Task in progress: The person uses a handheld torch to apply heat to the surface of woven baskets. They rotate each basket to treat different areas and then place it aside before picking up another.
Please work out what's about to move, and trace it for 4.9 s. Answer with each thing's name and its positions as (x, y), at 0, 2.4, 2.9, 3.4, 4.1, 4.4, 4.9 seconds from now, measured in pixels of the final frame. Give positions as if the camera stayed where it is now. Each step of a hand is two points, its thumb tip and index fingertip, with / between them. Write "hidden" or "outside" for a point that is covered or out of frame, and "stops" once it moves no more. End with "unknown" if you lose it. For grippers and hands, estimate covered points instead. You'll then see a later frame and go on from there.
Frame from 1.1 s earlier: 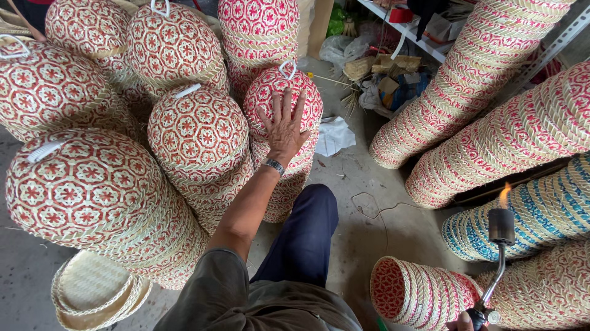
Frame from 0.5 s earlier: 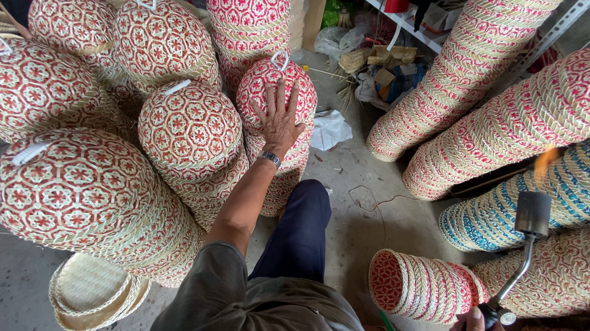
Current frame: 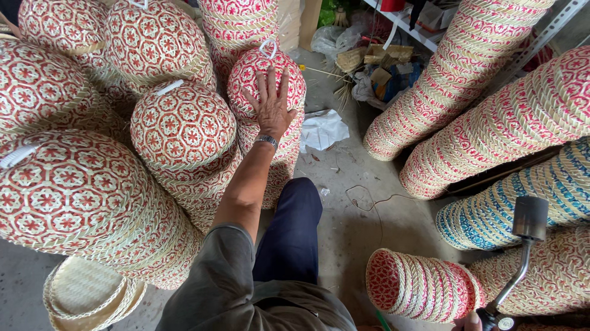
handheld gas torch: (521, 268) (531, 272) (531, 290) (532, 311) outside outside (517, 319)
pink patterned woven basket with loop: (384, 279) (384, 279) (384, 279) (384, 279) (384, 279) (389, 267) (380, 261)
left hand: (298, 114)/(285, 71) (283, 71)/(249, 34) (279, 61)/(252, 27) (294, 76)/(267, 37) (371, 183)/(371, 165) (406, 258)/(396, 257) (414, 248)/(410, 255)

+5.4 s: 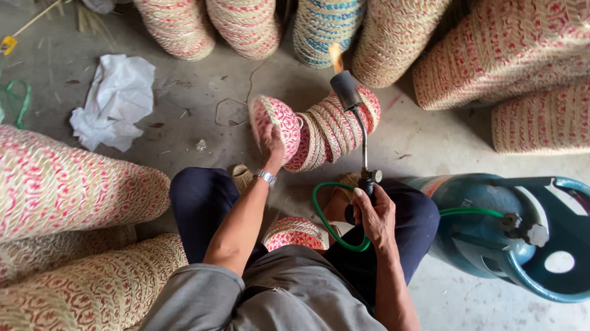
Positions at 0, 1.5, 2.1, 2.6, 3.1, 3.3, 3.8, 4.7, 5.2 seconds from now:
handheld gas torch: (364, 147) (299, 179) (290, 196) (300, 185) (299, 179) (305, 173) (312, 166) (297, 174) (307, 172)
pink patterned woven basket with loop: (275, 129) (181, 111) (184, 94) (172, 96) (182, 90) (177, 93) (189, 111) (201, 120) (201, 118)
left hand: (277, 126)/(275, 126) (98, 149)/(117, 130) (125, 145)/(140, 125) (100, 144)/(118, 124) (114, 142)/(131, 120) (105, 143)/(121, 124) (121, 148)/(137, 158) (154, 152)/(164, 149) (150, 154)/(159, 148)
right hand: (357, 190)/(355, 196) (335, 223)/(343, 231) (324, 230)/(329, 229) (333, 222)/(341, 232) (325, 223)/(335, 233) (334, 218)/(341, 228) (338, 207)/(347, 221) (322, 213)/(331, 214) (330, 206)/(336, 209)

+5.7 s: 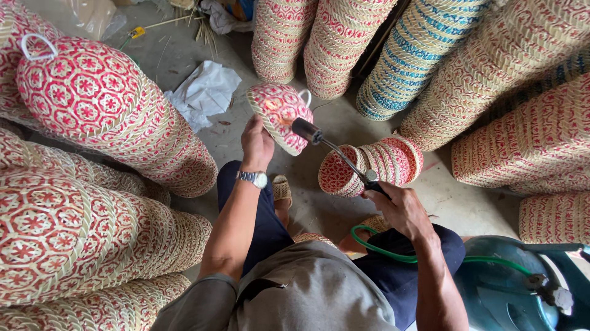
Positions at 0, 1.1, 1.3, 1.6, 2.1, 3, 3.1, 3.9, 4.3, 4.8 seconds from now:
handheld gas torch: (347, 160) (375, 149) (377, 148) (383, 128) (364, 108) (415, 114) (407, 113) (415, 106) (406, 113) (361, 138)
pink patterned woven basket with loop: (280, 117) (266, 89) (269, 90) (284, 99) (303, 110) (317, 118) (324, 123) (348, 158) (323, 135) (316, 130)
left hand: (257, 116)/(262, 110) (278, 137)/(282, 129) (277, 143)/(282, 135) (283, 153)/(288, 145) (288, 161)/(291, 159) (323, 177)/(326, 164) (330, 182)/(333, 170) (306, 170)/(307, 148) (296, 156)/(285, 136) (291, 154)/(278, 131)
right hand: (370, 195)/(370, 192) (395, 187)/(398, 201) (396, 185)/(400, 199) (400, 163)/(404, 174) (387, 146)/(387, 138) (384, 158)/(389, 165) (377, 154)/(382, 162) (393, 154)/(401, 161) (407, 159)/(405, 169) (373, 178)/(379, 180)

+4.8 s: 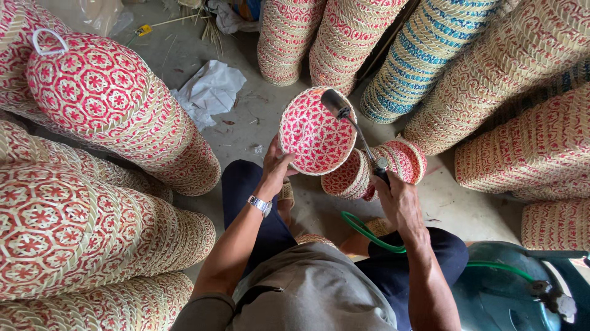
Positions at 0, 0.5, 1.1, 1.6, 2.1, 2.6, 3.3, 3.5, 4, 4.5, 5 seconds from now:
handheld gas torch: (362, 140) (348, 141) (347, 151) (398, 115) (385, 120) (352, 159) (352, 163) (347, 167) (354, 165) (355, 148) (369, 172)
pink patterned woven basket with loop: (317, 131) (308, 127) (301, 123) (333, 141) (341, 175) (320, 140) (293, 111) (294, 109) (279, 101) (305, 120) (292, 114)
left hand: (292, 154)/(279, 131) (288, 158)/(274, 139) (284, 158)/(273, 137) (313, 177)/(313, 163) (301, 179)/(305, 162) (294, 164)/(292, 151) (274, 149)/(260, 135) (275, 148)/(260, 134) (267, 144)/(247, 131) (283, 154)/(272, 139) (263, 137)/(257, 124)
right hand: (374, 179)/(380, 181) (360, 180)/(365, 181) (362, 192)/(367, 191) (374, 159)/(383, 166) (382, 164)/(392, 166) (365, 192)/(370, 189) (370, 203)/(376, 200) (365, 201)/(370, 200) (368, 204)/(370, 197) (363, 187)/(368, 186) (382, 208)/(385, 220)

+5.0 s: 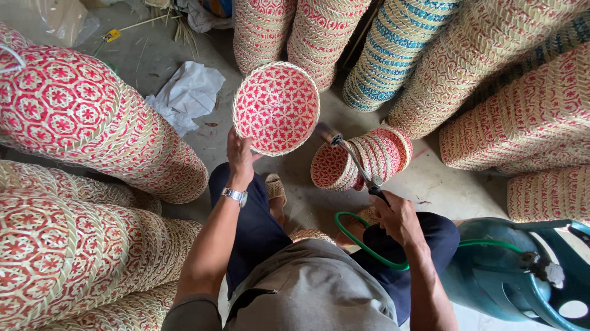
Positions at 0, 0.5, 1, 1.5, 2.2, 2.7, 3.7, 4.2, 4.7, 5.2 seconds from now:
handheld gas torch: (357, 163) (364, 153) (347, 163) (376, 161) (374, 162) (402, 157) (388, 151) (417, 155) (422, 144) (411, 132)
pink patterned woven basket with loop: (276, 109) (283, 124) (294, 130) (268, 133) (267, 107) (223, 67) (15, 90) (41, 87) stops
pink patterned woven basket with loop: (333, 166) (333, 166) (333, 166) (333, 166) (333, 166) (333, 166) (333, 166) (333, 166) (343, 152) (343, 158)
left hand: (248, 134)/(240, 122) (248, 133)/(247, 119) (259, 134)/(259, 126) (235, 110)/(241, 96) (251, 135)/(251, 129) (228, 120)/(206, 102) (86, 144)/(22, 106) (233, 146)/(222, 121) (344, 169)/(336, 157) (358, 166)/(347, 157)
right hand: (372, 197)/(376, 209) (377, 187)/(380, 203) (363, 191)/(365, 192) (400, 195)/(403, 214) (405, 199)/(407, 217) (415, 194)/(406, 200) (399, 191)/(392, 192) (418, 198)/(410, 195) (420, 183)/(412, 180) (415, 170)/(405, 169)

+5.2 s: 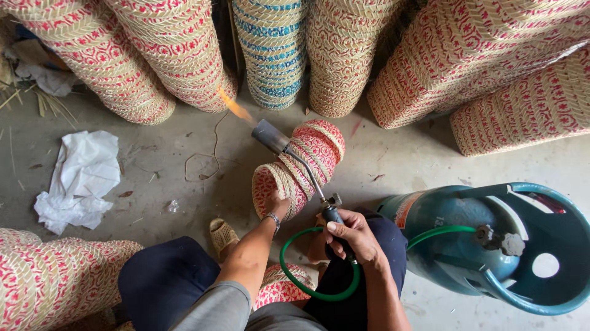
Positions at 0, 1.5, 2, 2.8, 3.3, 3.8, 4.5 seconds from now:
handheld gas torch: (312, 177) (275, 196) (283, 195) (269, 244) (264, 250) (266, 255) (261, 260)
pink patterned woven basket with loop: (275, 190) (236, 247) (239, 264) (149, 234) (127, 230) (129, 229) (121, 206)
pink patterned woven basket: hidden outside (222, 325) outside stops
left hand: (293, 193)/(280, 185) (243, 247)/(250, 253) (250, 259)/(256, 265) (84, 255)/(96, 265) (29, 273)/(55, 256) (29, 266)/(55, 244) (63, 261)/(80, 232)
right hand: (329, 224)/(321, 221) (256, 254)/(287, 235) (276, 243)/(302, 230) (302, 282)/(317, 286) (303, 289)/(317, 296) (303, 290)/(318, 298) (298, 295)/(309, 299)

